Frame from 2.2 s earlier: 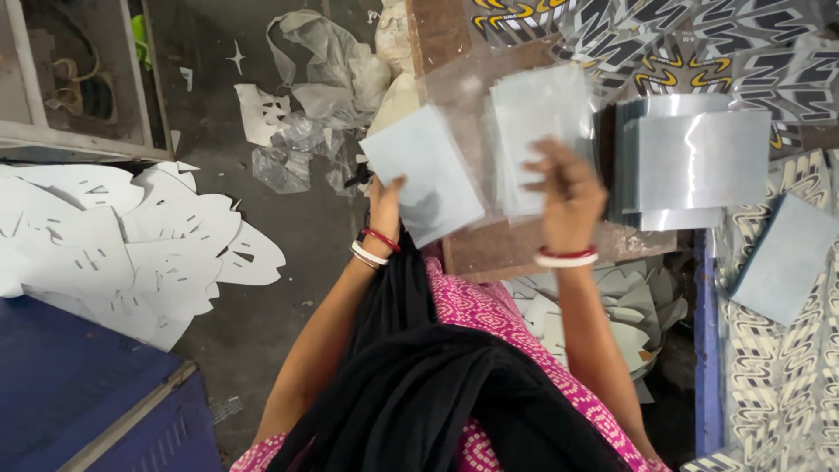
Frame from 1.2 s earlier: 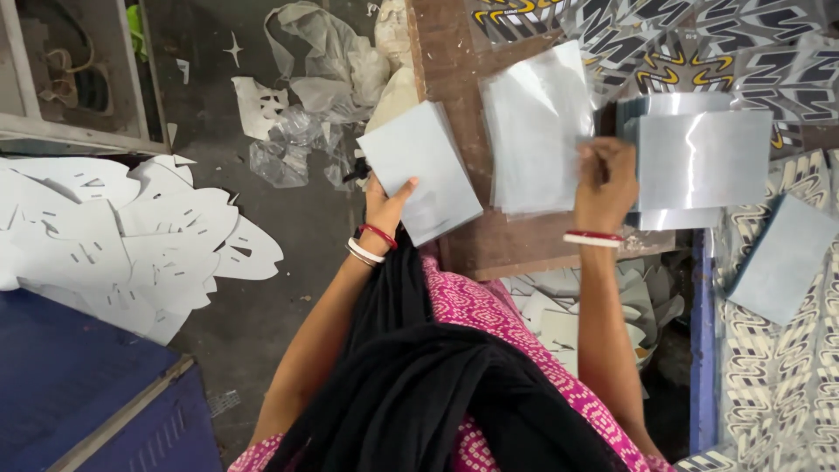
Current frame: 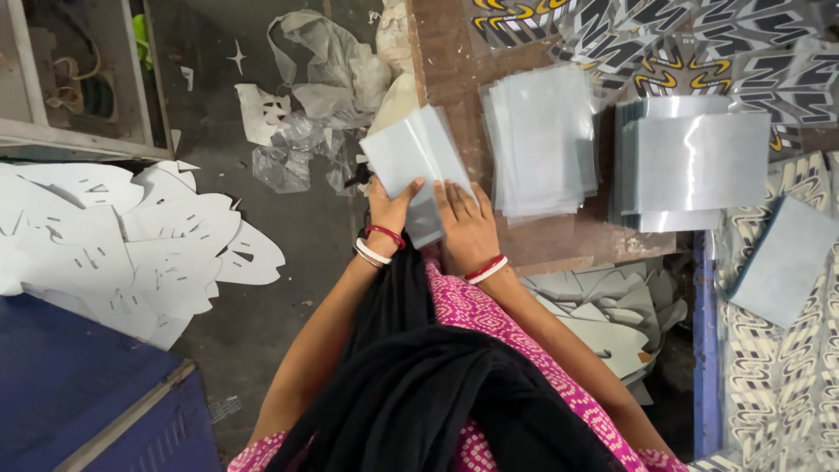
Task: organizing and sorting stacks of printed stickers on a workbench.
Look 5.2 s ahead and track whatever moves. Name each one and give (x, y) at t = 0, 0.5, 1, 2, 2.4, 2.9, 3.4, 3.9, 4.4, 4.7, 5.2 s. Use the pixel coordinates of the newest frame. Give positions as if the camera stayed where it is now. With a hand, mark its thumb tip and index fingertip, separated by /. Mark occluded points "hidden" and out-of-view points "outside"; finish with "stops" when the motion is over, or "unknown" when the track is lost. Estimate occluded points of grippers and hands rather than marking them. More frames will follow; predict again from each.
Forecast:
left hand: (419, 180)/(400, 168) (410, 175)/(402, 161) (416, 182)/(404, 161) (420, 182)/(402, 165) (421, 182)/(403, 167) (393, 169)/(394, 157) (412, 179)/(399, 162) (416, 179)/(403, 165) (414, 182)/(401, 166) (415, 183)/(402, 166) (404, 178)/(395, 167)
right hand: (452, 214)/(443, 179) (582, 159)/(597, 132) (449, 192)/(460, 163) (449, 195)/(466, 166) (455, 199)/(461, 165) (460, 198)/(450, 171) (525, 173)/(530, 147) (449, 201)/(445, 171) (536, 164)/(541, 140) (457, 188)/(467, 164) (555, 168)/(563, 142)

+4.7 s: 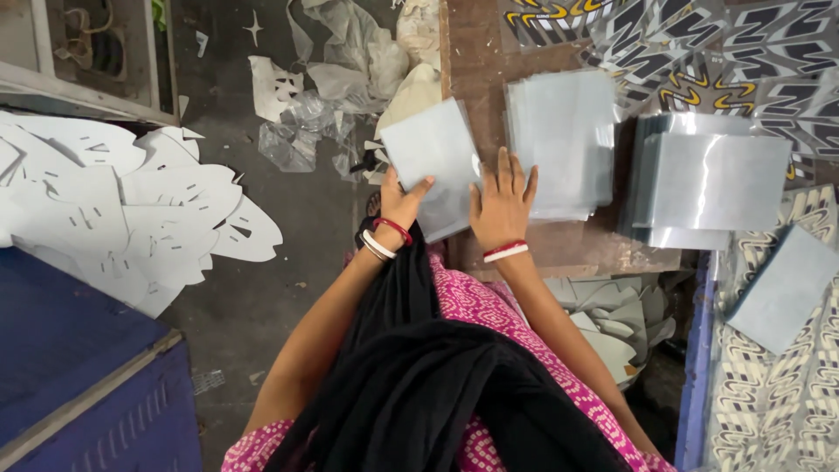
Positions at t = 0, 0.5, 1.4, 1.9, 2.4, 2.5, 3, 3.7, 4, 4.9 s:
thin stack of translucent grey sheets: (434, 165) (436, 171) outside outside stops
thick stack of translucent grey sheets: (561, 143) (561, 143) (561, 143) (561, 143) (541, 137) (542, 140) (531, 150) (544, 144) stops
left hand: (431, 178)/(419, 160) (420, 172)/(411, 160) (553, 245)/(564, 215) (502, 210)/(508, 198) (505, 162)/(498, 145) (507, 160)/(490, 138) (494, 154)/(490, 112) (499, 153)/(498, 112) (496, 158)/(497, 120) (490, 180)/(490, 151)
right hand: (474, 187)/(486, 162) (578, 173)/(589, 148) outside outside (554, 133)/(601, 134) (559, 135)/(605, 143) (567, 170)/(566, 197) (565, 159)/(583, 184) (578, 161)/(572, 196) (544, 171)/(580, 150)

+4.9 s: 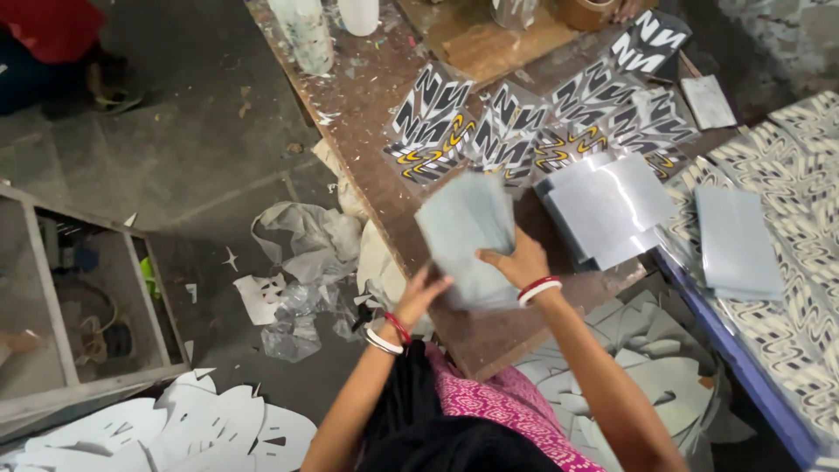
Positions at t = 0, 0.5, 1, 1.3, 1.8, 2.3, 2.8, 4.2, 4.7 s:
thick stack of translucent grey sheets: (469, 239) (478, 246) (479, 261) (478, 261) (475, 279) (469, 308) (468, 284) (466, 258) (466, 245)
left hand: (447, 279)/(437, 256) (461, 315)/(462, 295) (462, 316)/(464, 299) (457, 313)/(460, 299) (456, 301)/(453, 288) (452, 290)/(449, 288) (460, 300)/(434, 277) (469, 271)/(436, 238) (455, 260)/(433, 239)
right hand: (477, 255)/(497, 225) (482, 263)/(495, 215) (478, 266)/(479, 235) (479, 274)/(481, 237) (479, 283)/(493, 243) (479, 284)/(472, 287) (469, 299)/(482, 271) (467, 279)/(482, 220) (472, 261)/(468, 244)

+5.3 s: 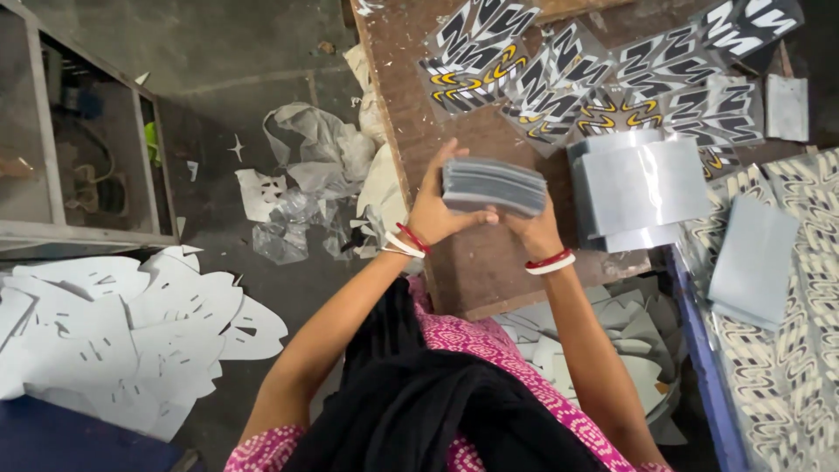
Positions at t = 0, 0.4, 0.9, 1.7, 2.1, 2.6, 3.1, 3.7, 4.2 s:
thick stack of translucent grey sheets: (494, 187) (492, 200) (477, 197) (466, 221) (484, 237) (491, 225) (485, 225) stops
left hand: (495, 219)/(461, 148) (479, 220)/(465, 177) (471, 220)/(464, 189) (450, 234)/(441, 201) (441, 231)/(435, 205) (456, 233)/(447, 205) (458, 241)/(442, 190) (453, 238)/(446, 210) (453, 237)/(444, 211)
right hand: (494, 212)/(505, 179) (483, 226)/(507, 177) (438, 240)/(467, 138) (490, 240)/(490, 204) (512, 238)/(526, 213) (513, 243)/(531, 218) (489, 243)/(510, 204) (465, 238)/(489, 207) (465, 237)/(491, 208)

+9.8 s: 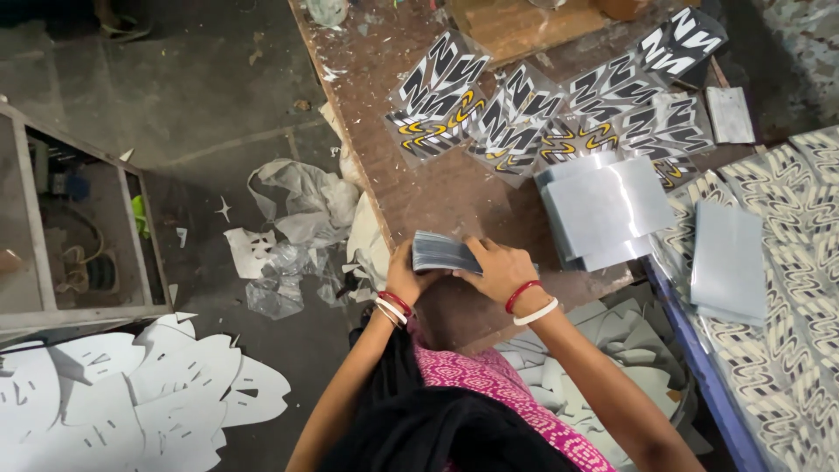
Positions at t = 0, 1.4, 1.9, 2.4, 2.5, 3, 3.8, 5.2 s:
thick stack of translucent grey sheets: (459, 256) (462, 282) (462, 274) (477, 249) (477, 250) (474, 250) stops
left hand: (444, 270)/(426, 244) (448, 281)/(450, 277) (452, 287)/(439, 263) (459, 263)/(443, 243) (463, 266)/(446, 241) (471, 271)/(446, 234) (462, 267)/(443, 232) (452, 266)/(434, 237)
right hand: (456, 274)/(470, 246) (474, 275)/(476, 279) (466, 299)/(481, 267) (478, 271)/(479, 257) (478, 274)/(482, 255) (479, 278)/(499, 232) (473, 281)/(479, 250) (469, 271)/(475, 256)

